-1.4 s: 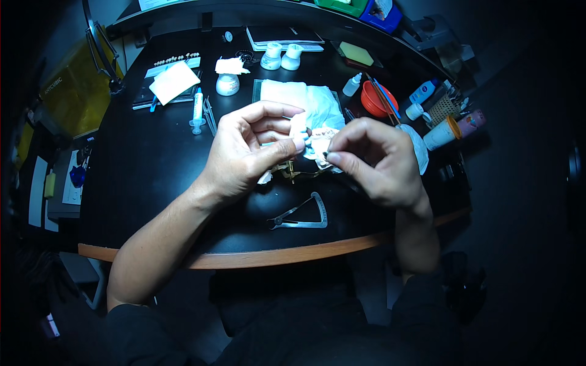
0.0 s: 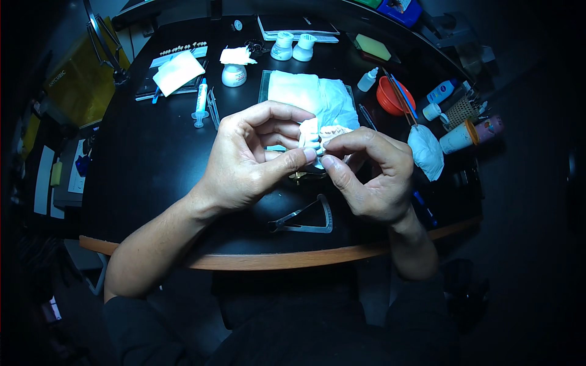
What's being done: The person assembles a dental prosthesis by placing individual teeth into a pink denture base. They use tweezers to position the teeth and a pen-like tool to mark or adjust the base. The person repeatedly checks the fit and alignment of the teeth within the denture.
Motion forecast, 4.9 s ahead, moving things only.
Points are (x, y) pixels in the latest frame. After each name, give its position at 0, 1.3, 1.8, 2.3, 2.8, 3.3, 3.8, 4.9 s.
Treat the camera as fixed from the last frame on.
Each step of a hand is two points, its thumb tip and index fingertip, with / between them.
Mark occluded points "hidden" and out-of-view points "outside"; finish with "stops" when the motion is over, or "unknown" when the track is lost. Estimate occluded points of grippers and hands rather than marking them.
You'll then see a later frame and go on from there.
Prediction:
small white dental cast segment with blue base: (311, 141) (313, 146) (311, 143) (311, 147) (311, 141) (277, 103) (271, 113) (326, 174)
blue toothbrush: (422, 204) (422, 204) (422, 204) (422, 204) (422, 204) (422, 204) (422, 204) (360, 215)
left hand: (312, 158)/(313, 118) (315, 162)/(314, 121) (307, 151)/(306, 120) (306, 153)/(306, 123) (316, 159)/(311, 119) (277, 115)/(269, 83) (268, 121)/(265, 90) (320, 184)/(337, 155)
right hand: (328, 161)/(329, 149) (330, 165)/(333, 156) (336, 178)/(331, 159) (333, 176)/(330, 158) (328, 162)/(333, 157) (318, 216)/(313, 210) (285, 204)/(301, 197) (372, 213)/(366, 211)

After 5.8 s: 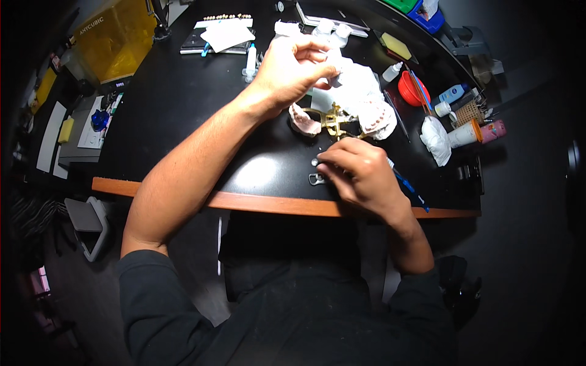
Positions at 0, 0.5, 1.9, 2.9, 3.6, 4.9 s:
small white dental cast segment with blue base: (333, 64) (332, 76) (351, 98) (352, 99) (354, 95) (352, 100)
small metal dental crown: (315, 163) hidden (370, 105) (369, 108) (364, 107) (361, 108)
left hand: (339, 69)/(333, 53) (334, 79)/(334, 62) (350, 98)/(351, 81) (354, 105)/(353, 82) (360, 104)/(356, 80) (355, 101)/(352, 83)
right hand: (323, 168)/(326, 161) (321, 172)/(320, 170) (371, 114)/(377, 100) (374, 113)/(377, 106) (369, 111)/(371, 107) (368, 124)/(367, 113)

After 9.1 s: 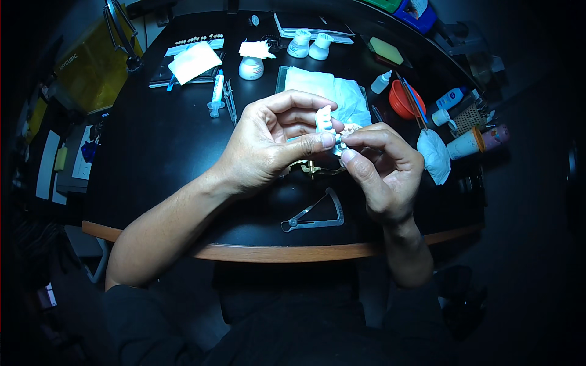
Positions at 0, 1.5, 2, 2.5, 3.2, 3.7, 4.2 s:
small white dental cast segment with blue base: (329, 128) hidden (328, 126) (322, 104) (289, 67) (283, 69) (281, 73)
small metal dental crown: (340, 140) (341, 145) (341, 146) (335, 116) (290, 156) (287, 158) (294, 156)
right hand: (344, 158)/(345, 144) (356, 165)/(347, 145) (344, 156)/(343, 142) (341, 122)/(339, 113) (298, 161)/(297, 156) (295, 162)/(293, 159) (303, 159)/(298, 154)

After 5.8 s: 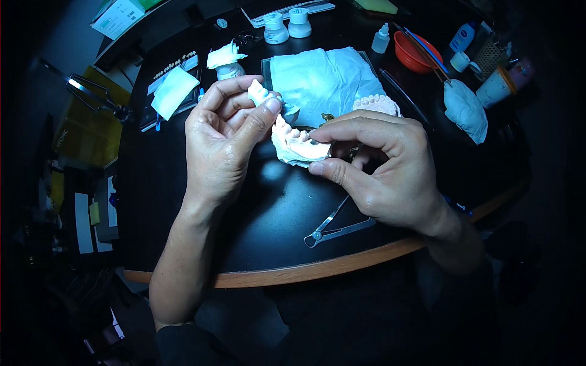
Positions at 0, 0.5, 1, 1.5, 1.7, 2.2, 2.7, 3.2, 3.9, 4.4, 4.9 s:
small white dental cast segment with blue base: (267, 99) (268, 99) (269, 98) (270, 100) (270, 100) (273, 101) (274, 99) (275, 106) (257, 110) (262, 96) (266, 92)
small metal dental crown: (314, 141) (313, 144) (314, 145) (314, 148) (314, 149) (315, 147) (314, 149) (319, 153) (287, 161) (289, 143) (288, 141)
brass articulator with pale pink dental casts: (327, 135) (327, 136) (326, 137) (327, 139) (327, 138) (326, 138) (328, 140) (328, 143) (297, 155) (299, 145) (302, 145)
left hand: (273, 104)/(261, 82) (272, 104)/(261, 81) (270, 100)/(261, 81) (266, 103)/(263, 79) (266, 104)/(264, 80) (272, 102)/(266, 80) (281, 104)/(272, 81) (275, 105)/(265, 89) (231, 99)/(241, 90) (264, 105)/(251, 79) (261, 108)/(246, 79)
right hand: (320, 167)/(316, 143) (318, 168)/(315, 143) (319, 170)/(315, 146) (319, 173)/(314, 149) (318, 173)/(314, 150) (321, 172)/(316, 149) (317, 176)/(314, 146) (319, 182)/(315, 147) (298, 177)/(290, 155) (296, 149)/(290, 143) (296, 142)/(292, 138)

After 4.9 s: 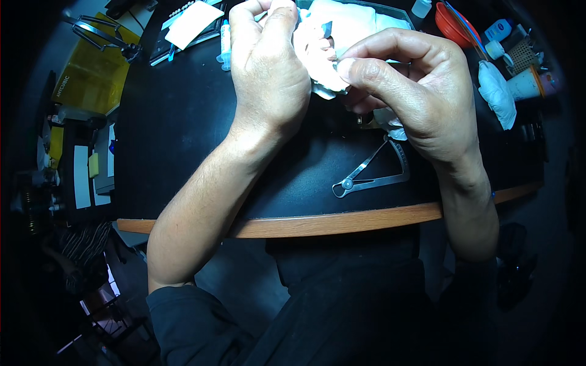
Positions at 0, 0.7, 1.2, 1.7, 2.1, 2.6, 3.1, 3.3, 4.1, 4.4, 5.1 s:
small white dental cast segment with blue base: (307, 20) (310, 22) (309, 22) (310, 23) (308, 24) (304, 28) (302, 31) (302, 31) (304, 31) (306, 30) (314, 27)
small metal dental crown: (336, 64) (336, 67) (335, 69) (333, 73) (332, 77) (327, 81) (330, 82) (329, 83) (328, 82) (329, 81) (339, 79)
brass articulator with pale pink dental casts: (342, 80) (343, 80) (341, 81) (339, 81) (333, 80) (331, 81) (330, 82) (330, 82) (331, 81) (333, 81) (341, 83)
left hand: (298, 35)/(286, 3) (288, 17)/(287, 7) (265, 10)/(284, 6) (304, 19)/(298, 14) (303, 15)/(290, 7) (277, 8)/(284, 6) (279, 26)/(294, 17) (282, 28)/(298, 15) (276, 13)/(281, 9) (279, 11)/(287, 7) (295, 11)/(291, 8)
right hand: (347, 64)/(340, 63) (343, 66)/(334, 60) (344, 68)/(333, 60) (343, 77)/(335, 69) (344, 87)/(335, 74) (337, 88)/(331, 77) (344, 80)/(338, 73) (342, 80)/(336, 75) (340, 87)/(331, 74) (340, 80)/(331, 76) (345, 83)/(338, 73)

